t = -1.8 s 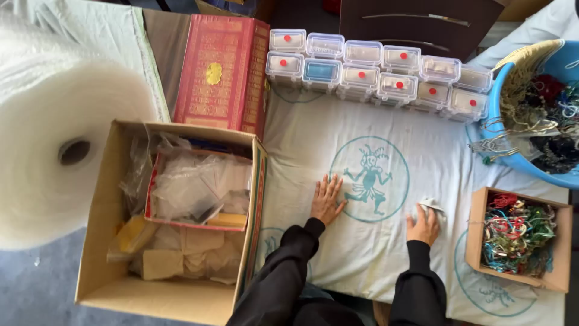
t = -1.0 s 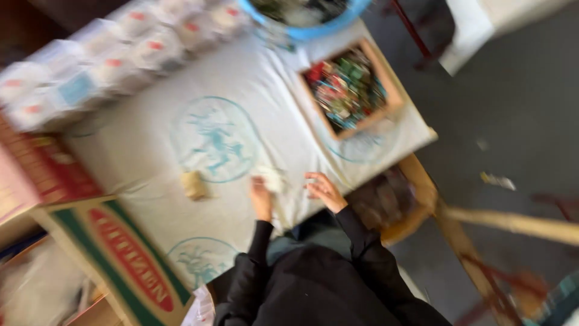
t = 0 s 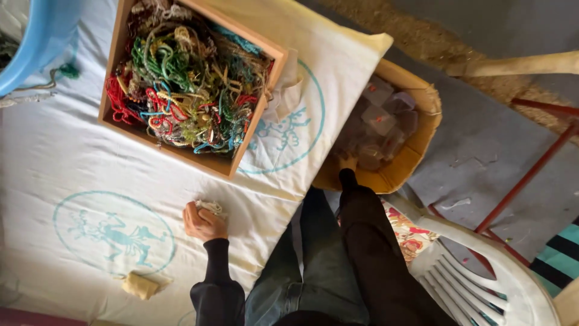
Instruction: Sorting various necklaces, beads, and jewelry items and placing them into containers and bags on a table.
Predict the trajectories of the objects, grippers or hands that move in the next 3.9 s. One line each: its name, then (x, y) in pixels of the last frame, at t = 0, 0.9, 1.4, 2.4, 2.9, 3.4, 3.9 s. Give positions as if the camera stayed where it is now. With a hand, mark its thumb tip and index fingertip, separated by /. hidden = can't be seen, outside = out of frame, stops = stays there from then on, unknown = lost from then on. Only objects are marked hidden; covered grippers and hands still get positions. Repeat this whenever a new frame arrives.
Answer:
white wiping cloth: (210, 209) (203, 200) (217, 216) (186, 248) (174, 251) (163, 264) (159, 261)
clear plastic lidded container: hidden (367, 141) (239, 183) (138, 251) stops
left hand: (200, 207)/(200, 203) (193, 200)/(193, 194) (204, 217)/(199, 207) (181, 258)/(178, 254) (162, 260)/(163, 253) (153, 273)/(153, 264) (150, 271)/(150, 262)
right hand: (337, 152)/(341, 147) (392, 136)/(387, 141) (239, 197)/(226, 174) (229, 189)/(247, 184) (293, 203)/(301, 197) (289, 209)/(293, 201) (293, 191)/(299, 183)

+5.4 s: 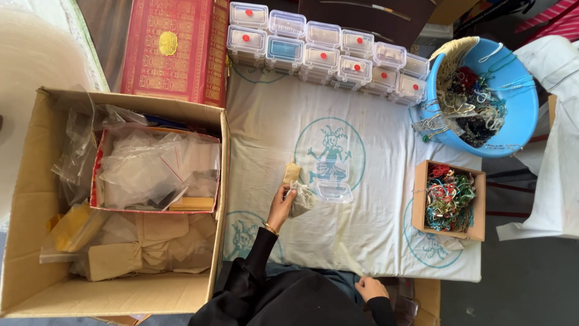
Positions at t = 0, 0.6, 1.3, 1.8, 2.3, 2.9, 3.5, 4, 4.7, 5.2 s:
white wiping cloth: (303, 197) (302, 197) (331, 194) (331, 186) (321, 189) (318, 187) (320, 190) (320, 189) (308, 192) (320, 189)
clear plastic lidded container: (332, 187) (332, 187) (332, 187) (315, 186) (317, 190) (315, 188) stops
left hand: (295, 190)/(295, 187) (294, 191)/(294, 187) (311, 192)/(308, 183) (317, 200)/(310, 177) (311, 200)/(310, 178) stops
right hand: (355, 284)/(362, 288) (346, 264)/(348, 260) (340, 196)/(344, 189) (325, 188)/(328, 180) (319, 194)/(322, 185) (327, 189)/(325, 183) (319, 191)/(324, 187) (321, 191)/(323, 186) (314, 197)/(310, 195) (315, 195)/(321, 189)

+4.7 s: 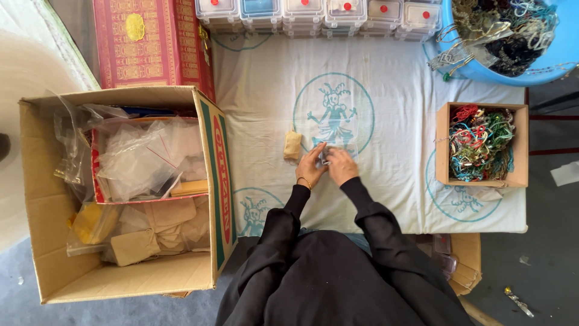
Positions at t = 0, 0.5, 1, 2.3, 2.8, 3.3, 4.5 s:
white wiping cloth: (327, 157) (340, 152) (333, 151) (331, 154) (344, 150) (343, 149) (330, 155)
right hand: (334, 161)/(329, 159) (335, 159)/(341, 153) (332, 158)/(330, 152) (330, 163)/(327, 152) (339, 157)/(343, 148) (341, 153)/(349, 146) (338, 162)/(330, 152)

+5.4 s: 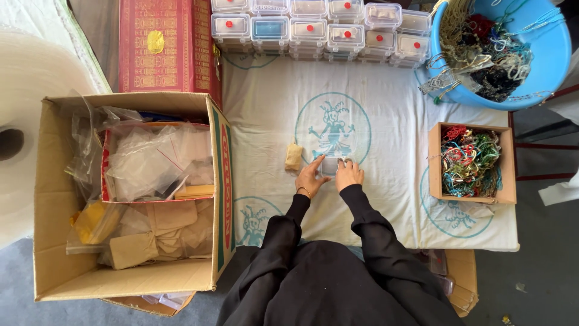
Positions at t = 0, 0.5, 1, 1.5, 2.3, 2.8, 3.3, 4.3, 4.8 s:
white wiping cloth: (346, 163) (336, 167) (345, 166) (334, 167) (336, 165) (343, 164) (332, 171) (345, 167) (344, 168)
right hand: (341, 168)/(342, 162) (333, 167)/(341, 161) (339, 170)/(349, 161) (335, 172)/(328, 167) (337, 172)/(332, 162) (337, 170)/(345, 161) (336, 176)/(330, 171) (337, 178)/(341, 164) (342, 178)/(344, 166)

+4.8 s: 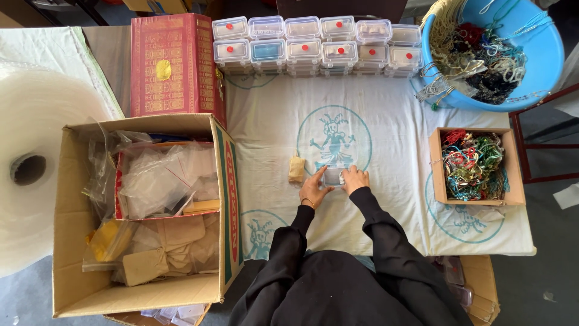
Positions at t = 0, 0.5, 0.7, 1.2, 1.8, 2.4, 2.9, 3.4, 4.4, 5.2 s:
white wiping cloth: (344, 176) (338, 183) (342, 175) (331, 173) (345, 176) (339, 177) (326, 178) (337, 171) (330, 173) (343, 172)
right hand: (342, 186)/(344, 174) (337, 189)/(334, 179) (329, 186)/(342, 170) (327, 182)/(327, 173) (327, 188)/(334, 181) (326, 185)/(340, 165) (319, 184)/(330, 172) (326, 182)/(345, 168) (335, 182)/(327, 177) (344, 176)/(351, 166)

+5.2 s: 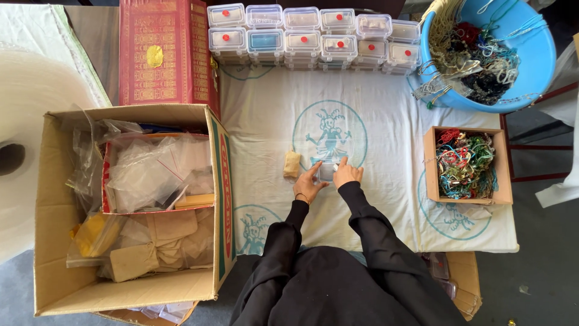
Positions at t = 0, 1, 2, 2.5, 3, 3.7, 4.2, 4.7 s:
white wiping cloth: (337, 168) (356, 182) (354, 187) (359, 181) (374, 181) stops
small tan pouch: (291, 164) (291, 164) (336, 169) stops
left hand: (329, 186)/(321, 160) (330, 182)/(323, 161) (331, 172)/(333, 168) (335, 184)/(333, 174) (322, 182)/(320, 179) (321, 184)/(319, 179) (315, 178)/(313, 170) (324, 174)/(312, 162)
right hand: (338, 172)/(345, 162) (354, 178)/(352, 169) (352, 177)/(350, 166) (356, 175)/(364, 158) (341, 179)/(344, 168) (339, 183)/(340, 169) (350, 165)/(353, 155) (347, 166)/(350, 155)

